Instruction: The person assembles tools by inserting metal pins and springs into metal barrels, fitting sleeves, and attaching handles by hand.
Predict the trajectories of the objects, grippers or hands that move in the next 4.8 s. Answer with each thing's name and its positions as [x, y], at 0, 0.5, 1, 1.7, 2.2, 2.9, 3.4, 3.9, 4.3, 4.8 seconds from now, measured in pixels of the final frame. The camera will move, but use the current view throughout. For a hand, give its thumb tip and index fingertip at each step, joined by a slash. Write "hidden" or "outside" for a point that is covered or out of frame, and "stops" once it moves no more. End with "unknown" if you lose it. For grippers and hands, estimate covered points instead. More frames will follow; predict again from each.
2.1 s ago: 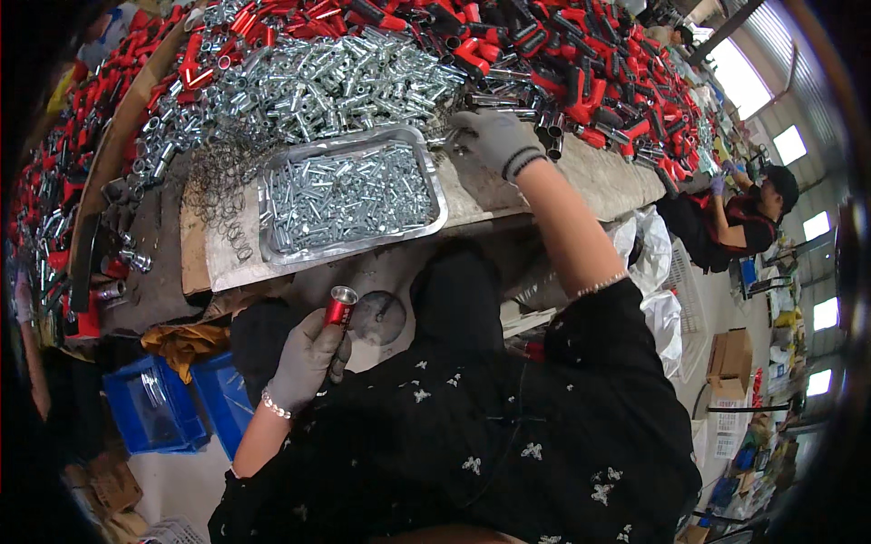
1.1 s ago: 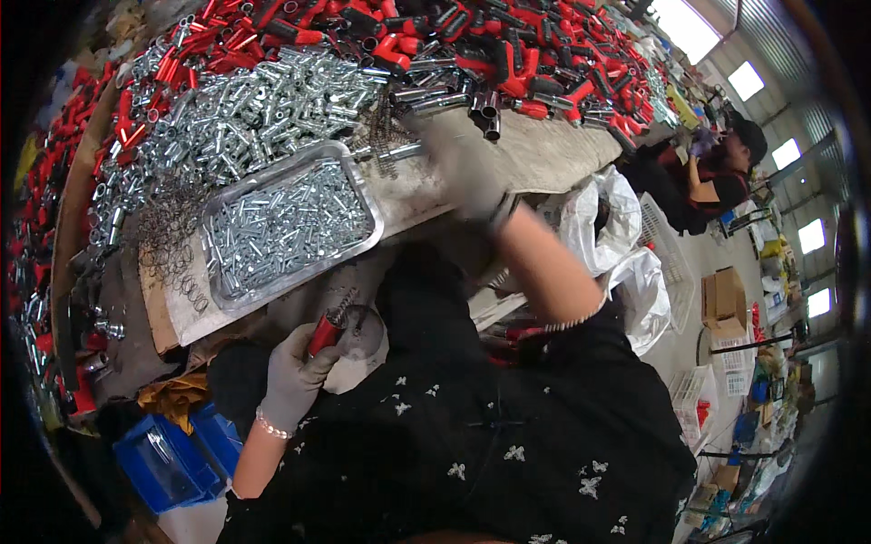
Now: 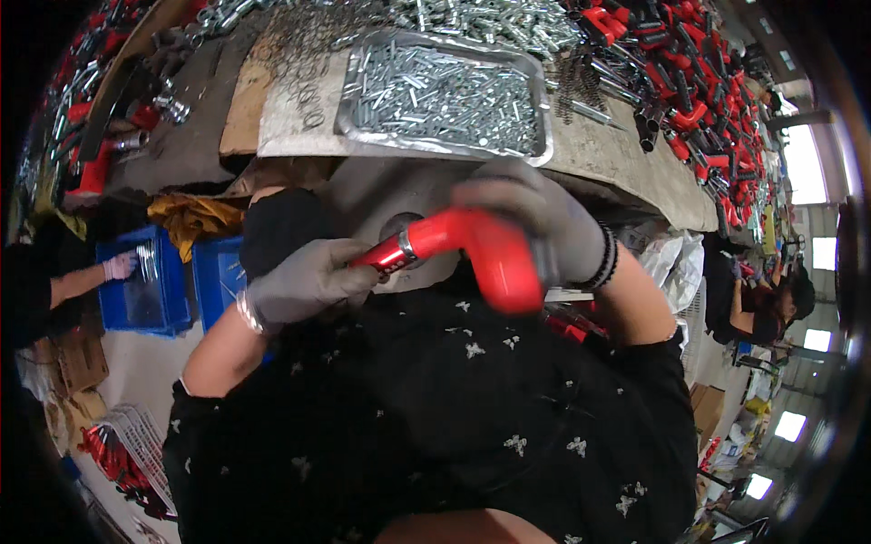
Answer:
steel barrel with red sleeve: [385, 256] [377, 255] [388, 257] [388, 299] [391, 272] [390, 289] [381, 281] [392, 239] [360, 259] [183, 245]
red and black pistol-grip handle: [490, 245] [465, 187] [484, 252] [481, 199] [502, 288] [481, 234] [452, 172] [477, 238] [432, 261] [102, 238]
left hand: [382, 278]/[377, 282] [378, 282]/[361, 254] [377, 283]/[359, 241] [382, 309]/[378, 333] [377, 294]/[367, 264] [389, 315]/[388, 292] [377, 288]/[373, 322] [375, 258]/[384, 209] [342, 259]/[355, 208] [237, 249]/[246, 221]
right hand: [484, 248]/[460, 194] [465, 233]/[492, 136] [490, 285]/[489, 250] [456, 285]/[428, 291] [450, 249]/[443, 252] [487, 276]/[486, 216] [475, 256]/[434, 254] [464, 283]/[454, 252] [436, 264]/[405, 236] outside

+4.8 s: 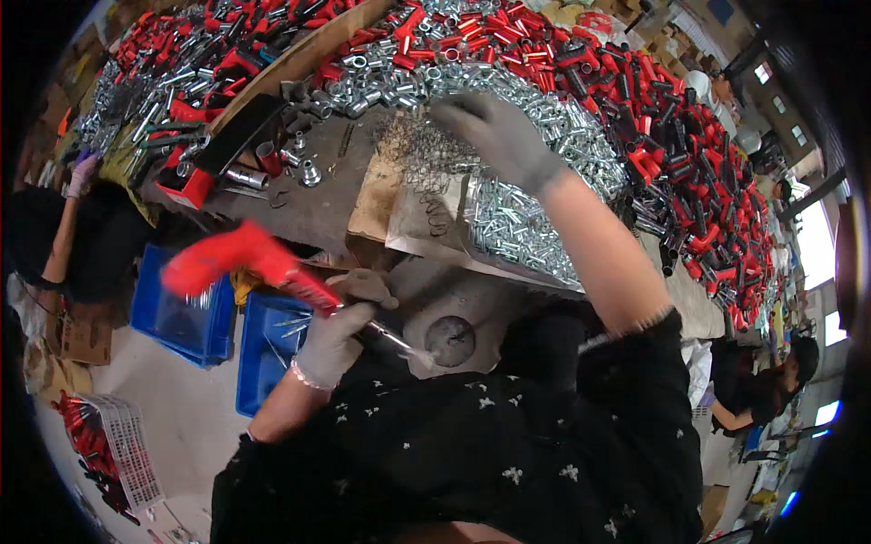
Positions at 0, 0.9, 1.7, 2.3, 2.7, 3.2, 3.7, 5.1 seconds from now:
steel barrel with red sleeve: [316, 295] [317, 317] [381, 331] [379, 340] [374, 346] [378, 344] [366, 339] [483, 336]
red and black pistol-grip handle: [229, 253] [268, 332] [321, 338] [315, 342] [317, 350] [316, 344] [326, 338] [551, 341]
chrome outer sleeve: hidden [382, 309] [457, 334] [446, 352] [442, 351] [444, 352] [442, 351] hidden
silver nozzle tip: hidden hidden [518, 336] [496, 358] [500, 352] [497, 358] [494, 356] hidden
left hand: [372, 314]/[380, 294] [357, 306]/[368, 294] [421, 320]/[444, 313] [443, 351]/[447, 334] [430, 345]/[441, 334] [432, 347]/[439, 335] [403, 335]/[418, 326] [460, 345]/[463, 321]
right hand: [445, 114]/[438, 113] [532, 130]/[545, 129] [526, 341]/[522, 332] [504, 355]/[496, 336] [496, 358]/[499, 335] [498, 363]/[500, 345] [485, 367]/[490, 337] [569, 312]/[532, 324]

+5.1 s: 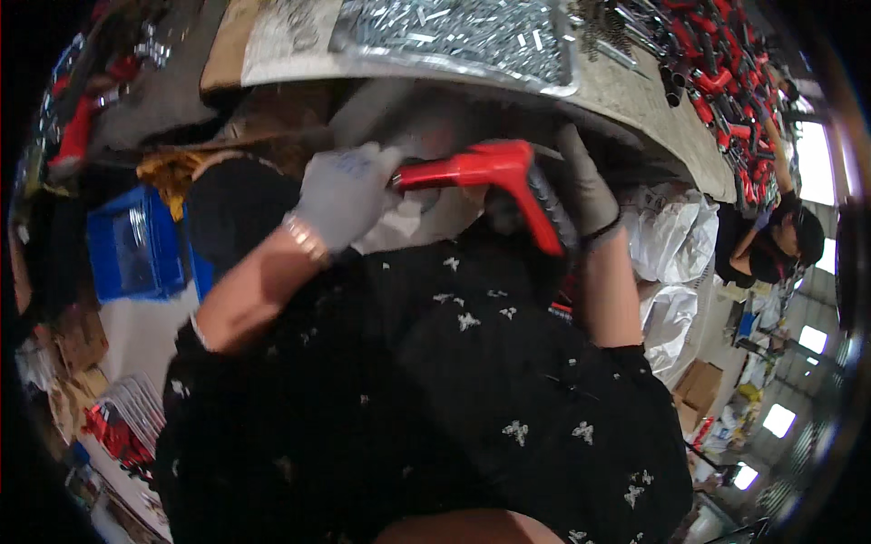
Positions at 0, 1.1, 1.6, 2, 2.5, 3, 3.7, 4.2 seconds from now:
steel barrel with red sleeve: [425, 175] [457, 178] [472, 217] [486, 254] [505, 309] [611, 444] hidden hidden
red and black pistol-grip handle: [521, 177] hidden hidden hidden [555, 363] [622, 463] hidden hidden
chrome outer sleeve: hidden hidden hidden hidden [470, 272] [602, 431] hidden hidden
long steel firing pin: [616, 56] [616, 56] [616, 56] [616, 56] [616, 56] [616, 56] [627, 65] [633, 72]
left hand: [395, 192]/[394, 159] [448, 180]/[439, 150] [452, 205]/[449, 195] [458, 197]/[461, 191] [424, 242]/[445, 220] [517, 279]/[554, 239] [394, 248]/[403, 206] outside
right hand: [543, 133]/[490, 153] [476, 205]/[479, 186] [447, 200]/[453, 197] [461, 206]/[466, 200] [541, 379]/[557, 353] [614, 458]/[622, 460] [649, 103]/[652, 92] [673, 94]/[670, 92]

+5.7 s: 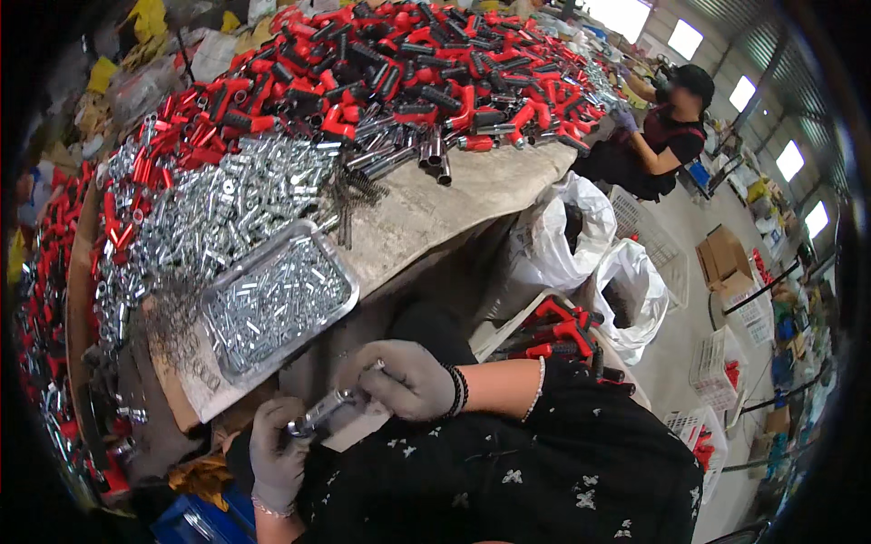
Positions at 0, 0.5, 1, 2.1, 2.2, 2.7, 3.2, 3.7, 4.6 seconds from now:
long steel firing pin: [362, 379] [307, 409] [254, 433] [299, 415] [297, 414] [322, 408] [334, 421] [352, 425] [314, 422]
short silver inner tube: [321, 412] [285, 433] [211, 407] [293, 439] [291, 436] [310, 444] [320, 444] [335, 443] [309, 452]
thin wide wire spring: hidden hidden hidden hidden hidden [359, 435] [350, 379] [352, 426] [315, 431]
left hand: [309, 432]/[300, 409] [299, 450]/[267, 417] [181, 402]/[205, 398] [300, 440]/[294, 430] [296, 440]/[287, 429] [321, 436]/[308, 432] [317, 450]/[310, 449] [332, 442]/[333, 436] [297, 447]/[303, 446]
right hand: [366, 381]/[347, 384] [328, 398]/[324, 399] [286, 432]/[303, 455] [312, 291]/[295, 269] [328, 311]/[312, 294] [332, 412]/[329, 392] [348, 351]/[359, 353] [340, 346]/[331, 333] [409, 308]/[402, 291]

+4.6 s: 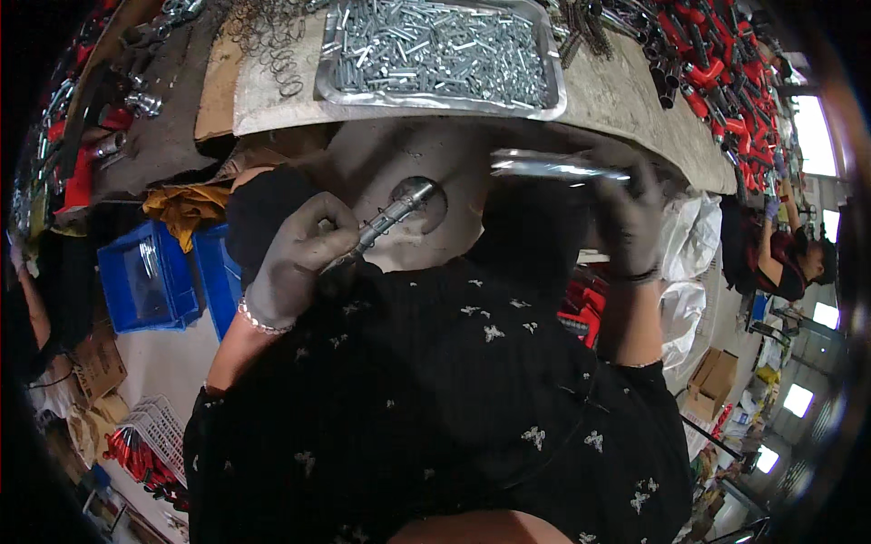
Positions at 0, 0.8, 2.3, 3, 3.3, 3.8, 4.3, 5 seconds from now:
short silver inner tube: [357, 243] [356, 278] hidden hidden hidden hidden hidden hidden
steel barrel tube: [551, 166] [414, 237] [391, 218] [391, 224] [379, 225] [329, 189] [361, 186] [403, 252]
left hand: [347, 230]/[351, 232] [376, 223]/[414, 230] [355, 223]/[396, 230] [354, 222]/[392, 221] [367, 262]/[380, 228] [320, 208]/[335, 198] [353, 210]/[363, 199] [386, 277]/[380, 243]
right hand: [600, 175]/[601, 154] [443, 218]/[434, 206] [412, 145]/[407, 134] [406, 212]/[404, 191] [375, 247]/[373, 208] outside outside [460, 276]/[440, 230]

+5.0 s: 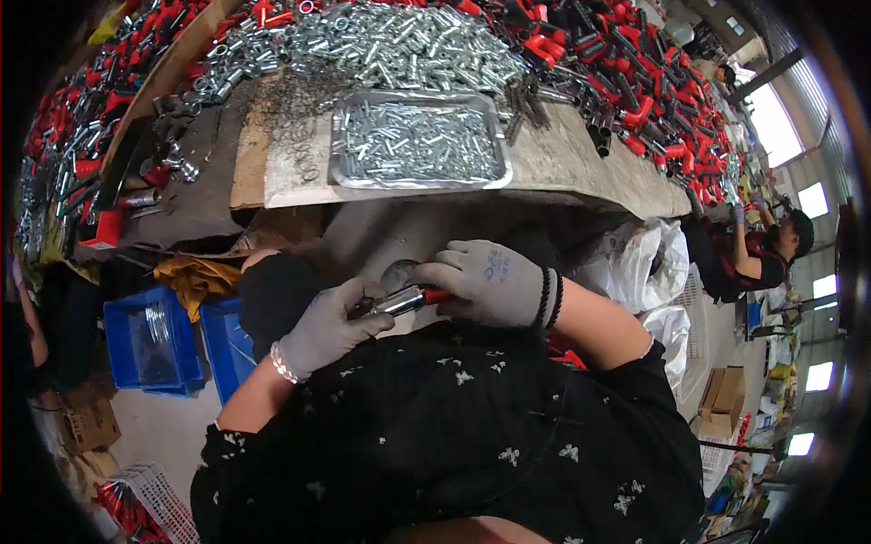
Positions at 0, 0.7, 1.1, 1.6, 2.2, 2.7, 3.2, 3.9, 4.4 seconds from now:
red metal sleeve: [435, 294] [387, 236] [405, 243] [385, 244] [440, 250] [422, 251] [371, 251] [391, 323] [385, 321]
dark coil spring: hidden hidden hidden hidden [492, 216] [462, 233] [394, 223] hidden hidden
red and black pistol-grip handle: hidden hidden hidden hidden hidden [619, 76] [549, 53] [460, 302] [457, 301]
left hand: [386, 322]/[379, 298] [390, 251]/[389, 246] [415, 268]/[404, 240] [389, 262]/[382, 247] [450, 271]/[440, 245] [433, 272]/[422, 246] [377, 264]/[374, 251] [389, 340]/[386, 320] [385, 344]/[377, 319]
right hand: [443, 310]/[424, 275] [436, 149]/[442, 138] [451, 205]/[448, 192] [519, 138]/[513, 126] [492, 229]/[484, 220] [466, 235]/[456, 218] [550, 69]/[557, 56] [469, 313]/[455, 284] [453, 327]/[435, 299]

